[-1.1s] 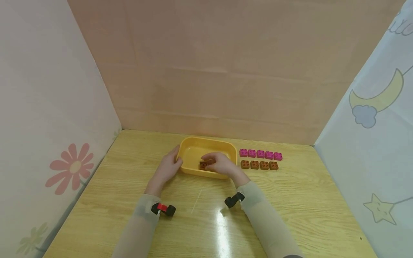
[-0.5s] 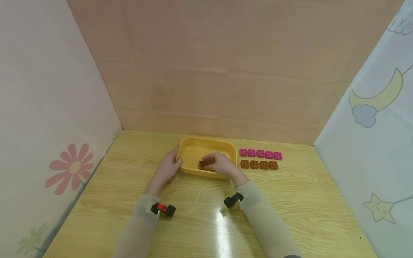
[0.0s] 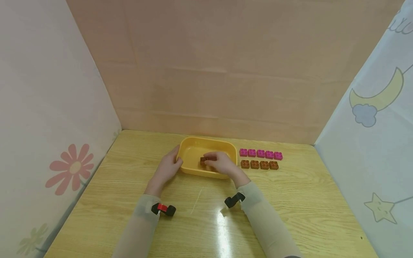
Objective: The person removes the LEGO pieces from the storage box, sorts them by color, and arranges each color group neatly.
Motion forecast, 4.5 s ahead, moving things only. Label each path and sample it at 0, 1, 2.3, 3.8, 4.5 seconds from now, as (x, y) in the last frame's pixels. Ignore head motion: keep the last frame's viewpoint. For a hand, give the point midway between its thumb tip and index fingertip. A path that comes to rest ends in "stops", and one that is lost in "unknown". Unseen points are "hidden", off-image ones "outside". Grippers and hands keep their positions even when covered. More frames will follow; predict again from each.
brown LEGO brick: (203, 161) (208, 154) (223, 146) (287, 162) (283, 165)
right hand: (206, 160) (208, 154) (224, 147) (291, 163) (288, 165)

